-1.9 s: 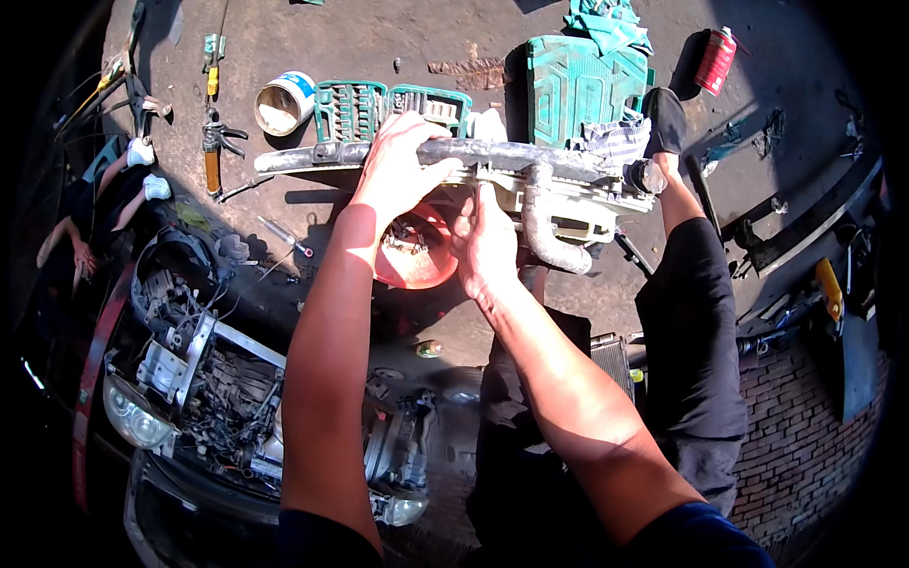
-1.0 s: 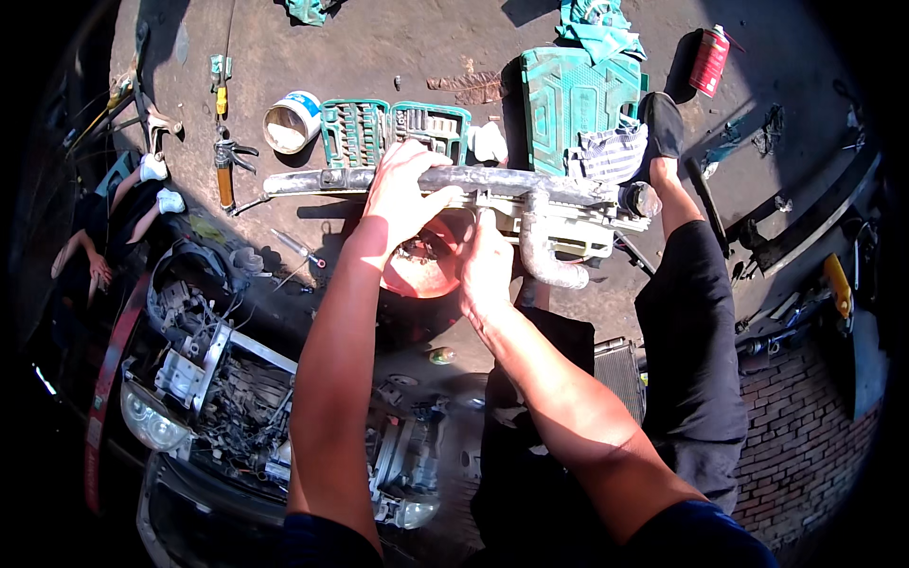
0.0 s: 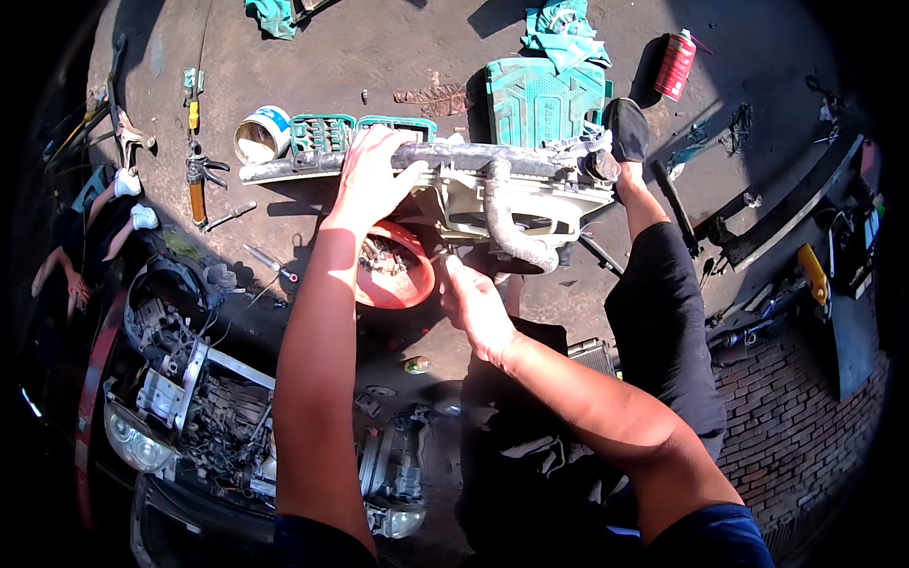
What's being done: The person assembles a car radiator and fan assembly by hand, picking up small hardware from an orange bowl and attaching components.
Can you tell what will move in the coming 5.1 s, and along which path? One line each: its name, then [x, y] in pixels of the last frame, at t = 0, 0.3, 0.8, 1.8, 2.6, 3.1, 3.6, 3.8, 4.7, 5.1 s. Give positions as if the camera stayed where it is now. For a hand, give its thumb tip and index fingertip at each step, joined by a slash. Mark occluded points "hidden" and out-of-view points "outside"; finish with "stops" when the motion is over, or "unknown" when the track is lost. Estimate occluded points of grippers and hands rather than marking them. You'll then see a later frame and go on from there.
car radiator and fan assembly: [443, 176] [436, 154] [449, 150] [488, 109] [457, 138] [416, 220] [416, 181] [425, 182] [408, 216] [401, 232]
deep metal socket: [445, 257] [519, 282] [497, 262] hidden hidden [706, 289] [659, 211] [574, 148] [601, 45] [346, 178]
left hand: [418, 165]/[411, 138] [418, 94]/[409, 89] [422, 68]/[408, 55] [465, 208]/[476, 207] [446, 210]/[457, 210] [389, 230]/[414, 236] [338, 180]/[370, 193] [328, 170]/[367, 183] [342, 211]/[365, 205] [404, 245]/[401, 238]
right hand: [450, 257]/[446, 290] [493, 300]/[508, 309] [502, 265]/[514, 276] [643, 351]/[648, 327] [705, 322]/[709, 300] [717, 303]/[713, 282] [691, 232]/[677, 196] [591, 137]/[579, 118] [565, 9]/[634, 31] [324, 168]/[336, 146]

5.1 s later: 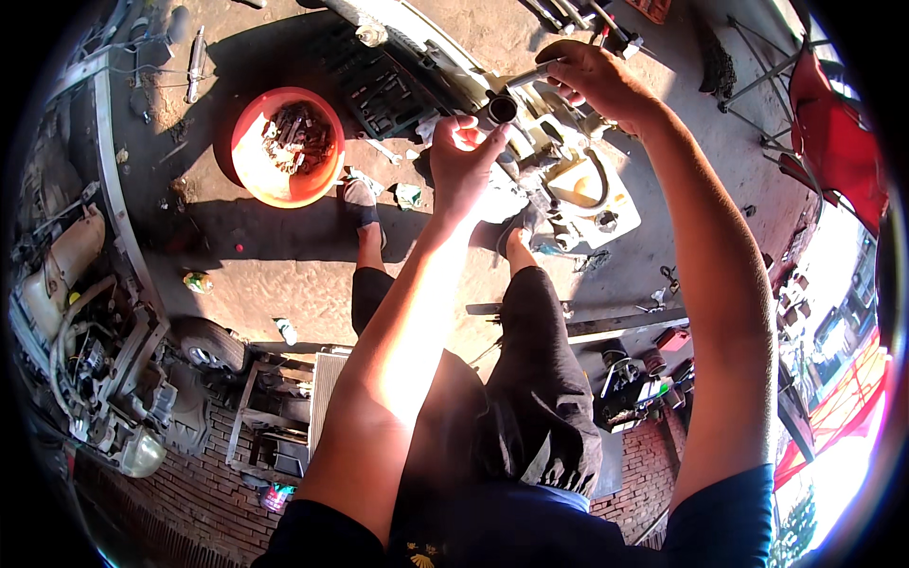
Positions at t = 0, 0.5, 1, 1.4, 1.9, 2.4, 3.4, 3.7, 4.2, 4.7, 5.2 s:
car radiator and fan assembly: [497, 121] [465, 120] [444, 117] [429, 114] [429, 120] [396, 109] [413, 128] [412, 125] [426, 124] [423, 127] [425, 117]
deep metal socket: [528, 75] [473, 67] [433, 67] [435, 74] [459, 56] [548, 96] [551, 275] [540, 275] hidden hidden hidden
left hand: [505, 128]/[472, 123] [479, 155]/[448, 142] [487, 155]/[444, 139] [493, 154]/[458, 133] [497, 146]/[466, 134] [470, 145]/[431, 135] [363, 165]/[370, 168] [376, 165]/[376, 179] [374, 168]/[362, 177] [355, 159]/[355, 173] [342, 151]/[337, 157]
right hand: [550, 66]/[541, 63] [493, 54]/[489, 57] [451, 47]/[457, 50] [439, 70]/[452, 58] [460, 48]/[457, 42] [555, 94]/[553, 94] [556, 262]/[555, 288] [548, 260]/[545, 285] [535, 245]/[539, 265] [543, 124]/[540, 136] [527, 120]/[531, 132]

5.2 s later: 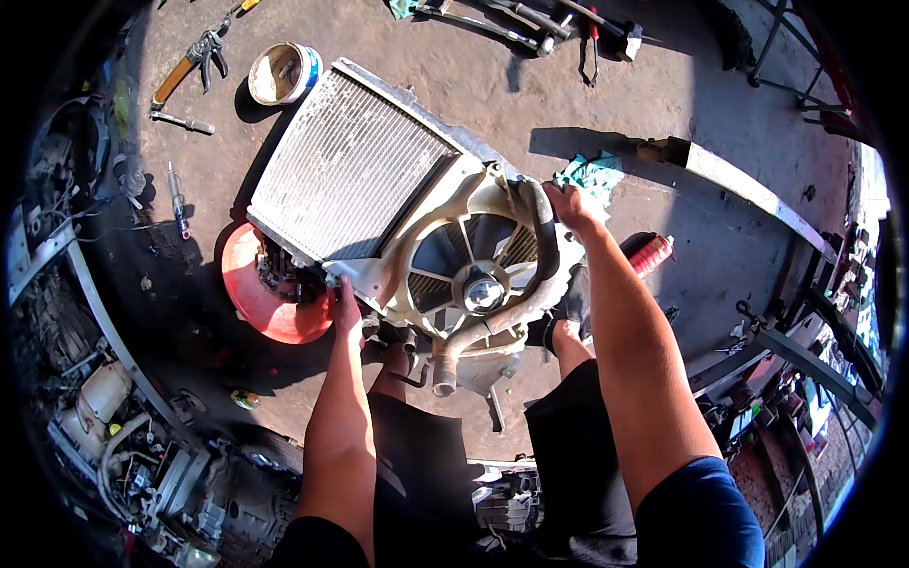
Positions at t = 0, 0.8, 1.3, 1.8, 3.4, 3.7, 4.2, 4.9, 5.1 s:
car radiator and fan assembly: [415, 224] [468, 180] [466, 171] stops
deep metal socket: hidden hidden hidden [456, 501] [428, 459] hidden [751, 31] [690, 5] outside
left hand: [343, 276]/[346, 277] [375, 210]/[379, 235] [391, 230]/[379, 235] [452, 499]/[476, 480] [457, 440]/[475, 420] unknown
right hand: [546, 187]/[557, 198] [594, 189]/[598, 194] [631, 200]/[631, 215] [463, 537]/[476, 500] unknown

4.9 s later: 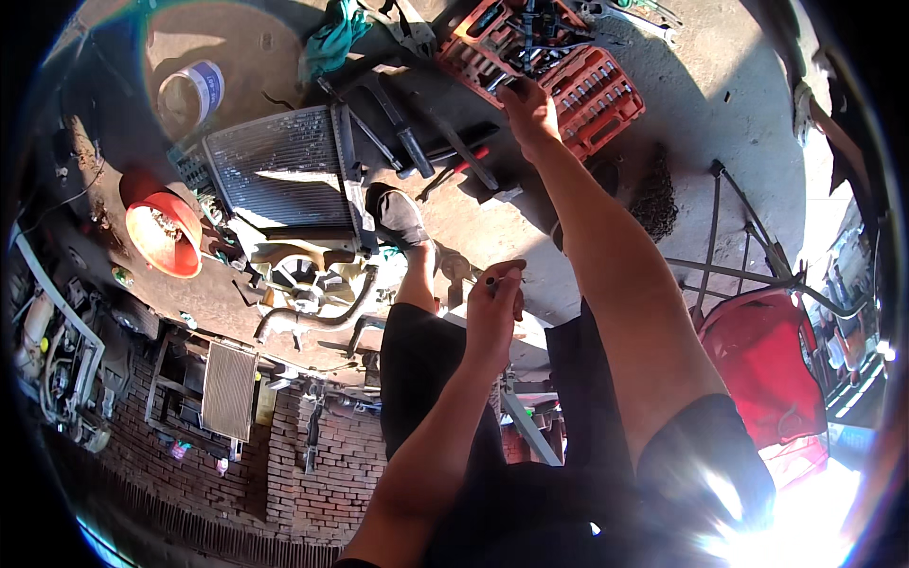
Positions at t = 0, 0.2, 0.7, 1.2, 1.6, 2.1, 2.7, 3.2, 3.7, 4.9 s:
deep metal socket: [493, 284] [448, 300] [479, 353] [478, 396] [423, 426] [391, 459] hidden hidden hidden hidden
deep metal socket: [508, 84] [516, 131] [511, 385] [504, 410] [462, 444] [410, 482] hidden hidden hidden hidden
left hand: [513, 271]/[522, 266] [482, 279]/[491, 272] [423, 381]/[495, 310] [476, 412]/[503, 379] [446, 434]/[473, 413] [363, 439]/[383, 453] [363, 500]/[369, 511] [412, 524]/[413, 518] [446, 494]/[454, 488] [407, 485]/[413, 481]
right hand: [499, 91]/[501, 91] [522, 142]/[511, 130] [497, 415]/[504, 368] [495, 422]/[511, 388] [447, 458]/[458, 434] [418, 494]/[423, 478] [683, 392]/[673, 395] [705, 368]/[693, 368] [736, 364]/[734, 366] [406, 449]/[424, 435]

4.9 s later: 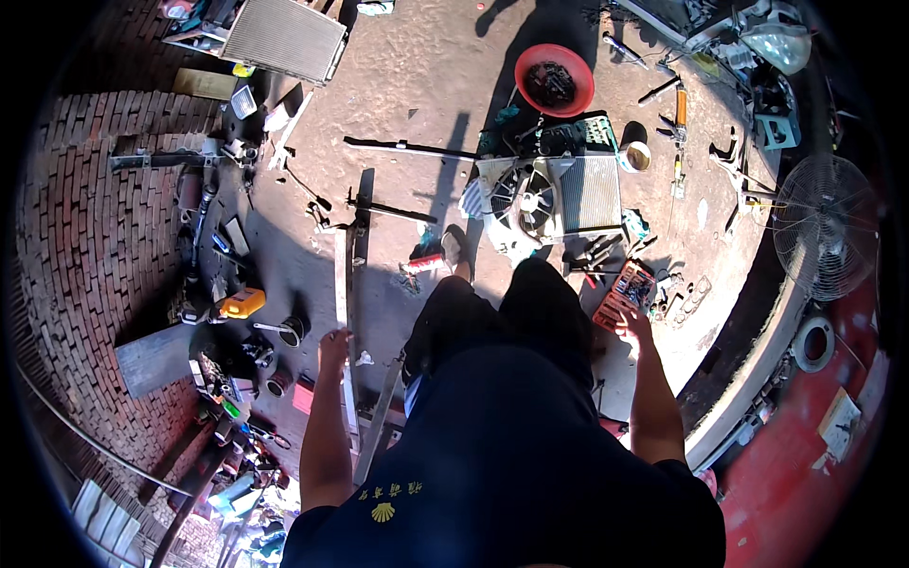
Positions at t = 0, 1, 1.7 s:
left hand: [352, 324]/[358, 329] [305, 116]/[310, 128] outside
right hand: [629, 307]/[628, 311] [537, 28]/[535, 36] [595, 84]/[596, 93]

